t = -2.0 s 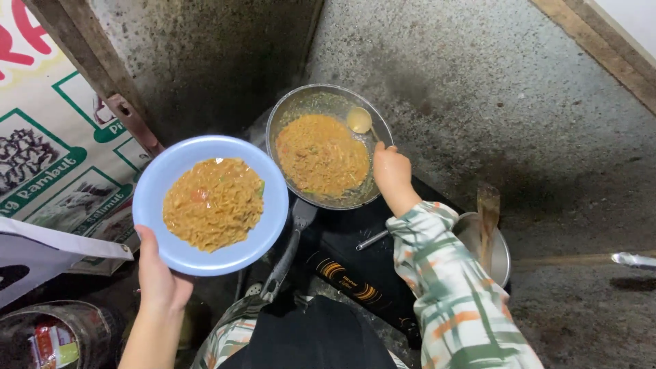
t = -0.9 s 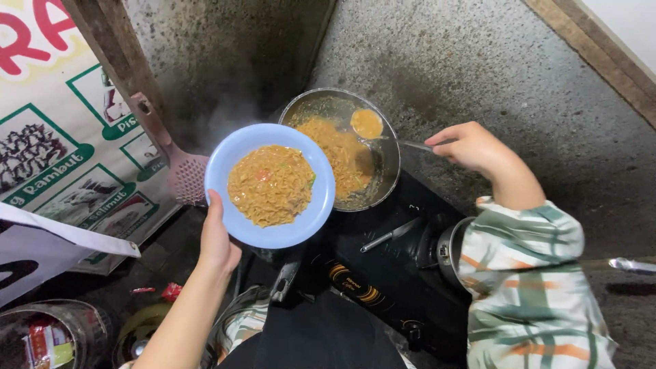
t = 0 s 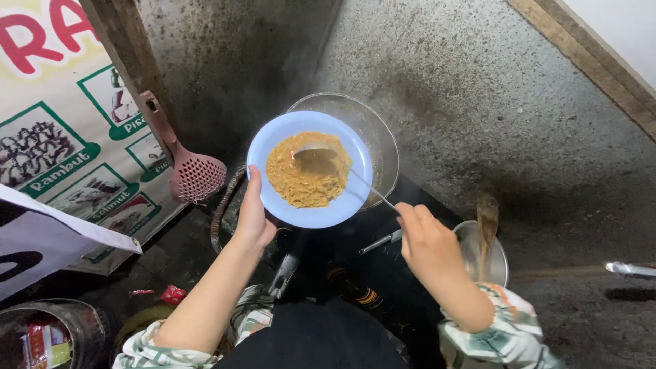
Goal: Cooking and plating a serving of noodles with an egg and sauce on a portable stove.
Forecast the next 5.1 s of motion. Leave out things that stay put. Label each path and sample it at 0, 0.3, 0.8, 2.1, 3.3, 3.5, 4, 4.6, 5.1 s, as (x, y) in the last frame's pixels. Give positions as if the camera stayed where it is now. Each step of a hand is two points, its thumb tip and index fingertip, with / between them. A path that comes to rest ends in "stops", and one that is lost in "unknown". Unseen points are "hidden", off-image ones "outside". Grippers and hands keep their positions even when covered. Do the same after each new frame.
light blue plate of noodles: (310, 169) (309, 171) (300, 175) (264, 201) (250, 209) (263, 203) (305, 174) (303, 175) (256, 187)
metal ladle: (351, 172) (353, 172) (352, 177) (383, 173) (378, 150) (388, 154) (364, 170) (351, 179) (376, 147)
left hand: (248, 160)/(276, 166) (246, 163)/(276, 166) (242, 173)/(264, 166) (196, 197)/(227, 192) (183, 212)/(208, 201) (199, 198)/(225, 194) (248, 167)/(272, 164) (247, 171)/(271, 165) (197, 189)/(218, 184)
right hand: (401, 221)/(397, 209) (396, 231)/(394, 221) (396, 241)/(394, 232) (403, 213)/(402, 207) (400, 172)/(398, 165) (415, 177)/(412, 170) (403, 230)/(403, 216) (385, 245)/(384, 230) (396, 186)/(395, 174)

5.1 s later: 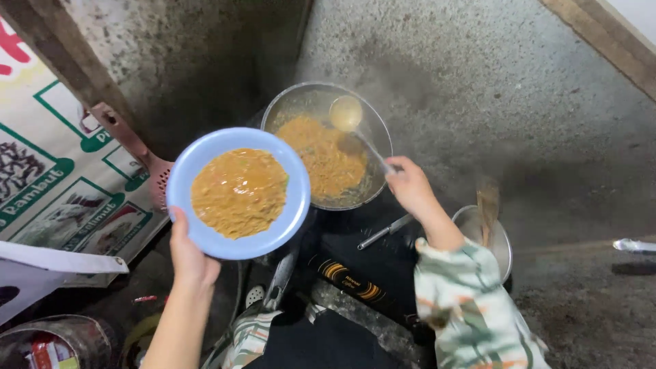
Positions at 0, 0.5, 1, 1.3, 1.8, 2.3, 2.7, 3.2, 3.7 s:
light blue plate of noodles: (239, 193) (196, 221) (244, 197) (271, 183) (279, 178) (269, 176) (261, 177) (230, 201) (173, 269)
metal ladle: (364, 138) (331, 144) (375, 140) (390, 139) (342, 166) (328, 169) (332, 167) (385, 135) (352, 155)
left hand: (174, 202)/(198, 193) (123, 245)/(147, 224) (181, 213)/(203, 196) (213, 185)/(234, 179) (220, 185)/(245, 174) (207, 186)/(232, 174) (198, 191)/(222, 177) (158, 217)/(188, 203) (91, 314)/(123, 276)
right hand: (388, 177)/(387, 164) (356, 166)/(347, 158) (406, 175)/(398, 163) (433, 199)/(425, 176) (394, 235)/(381, 216) (384, 237)/(367, 218) (383, 233)/(374, 212) (405, 200)/(402, 172) (422, 158)/(391, 157)

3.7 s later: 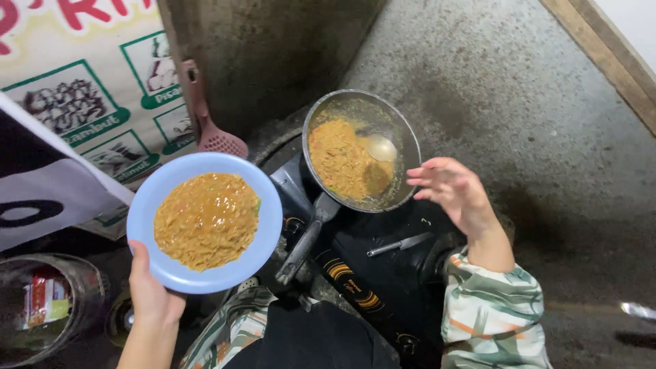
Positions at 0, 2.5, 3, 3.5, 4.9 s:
light blue plate of noodles: (205, 222) hidden hidden hidden (451, 289)
right hand: (457, 172)/(426, 167) (391, 282)/(394, 268) outside outside (532, 303)/(505, 297)

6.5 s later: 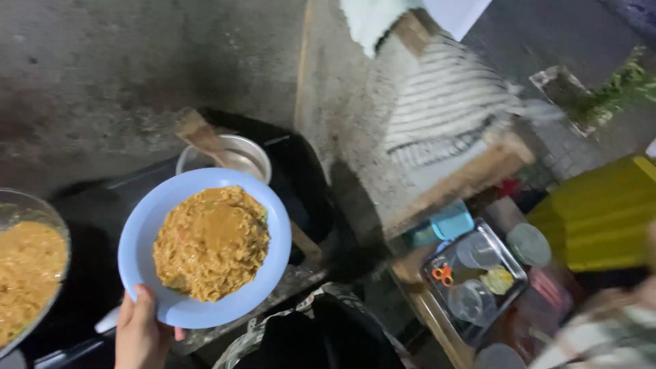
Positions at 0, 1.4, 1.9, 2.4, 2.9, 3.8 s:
light blue plate of noodles: (205, 247) (434, 314) (429, 312) (427, 306) (426, 301) (432, 301)
metal tongs: hidden (537, 314) (551, 299) (552, 291) (549, 294) (529, 308)
fried egg: (498, 279) (498, 279) (498, 279) (498, 279) (498, 279) (485, 283)
left hand: (142, 285)/(162, 271) (408, 334)/(397, 320) (406, 334)/(396, 323) (405, 331)/(395, 318) (406, 326)/(397, 313) (414, 323)/(402, 311)

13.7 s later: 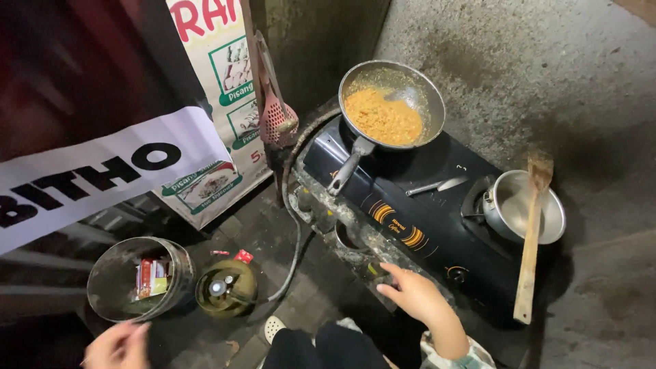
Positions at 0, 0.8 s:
left hand: (159, 307)/(153, 308) (340, 342)/(339, 331)
right hand: (380, 286)/(381, 264) outside

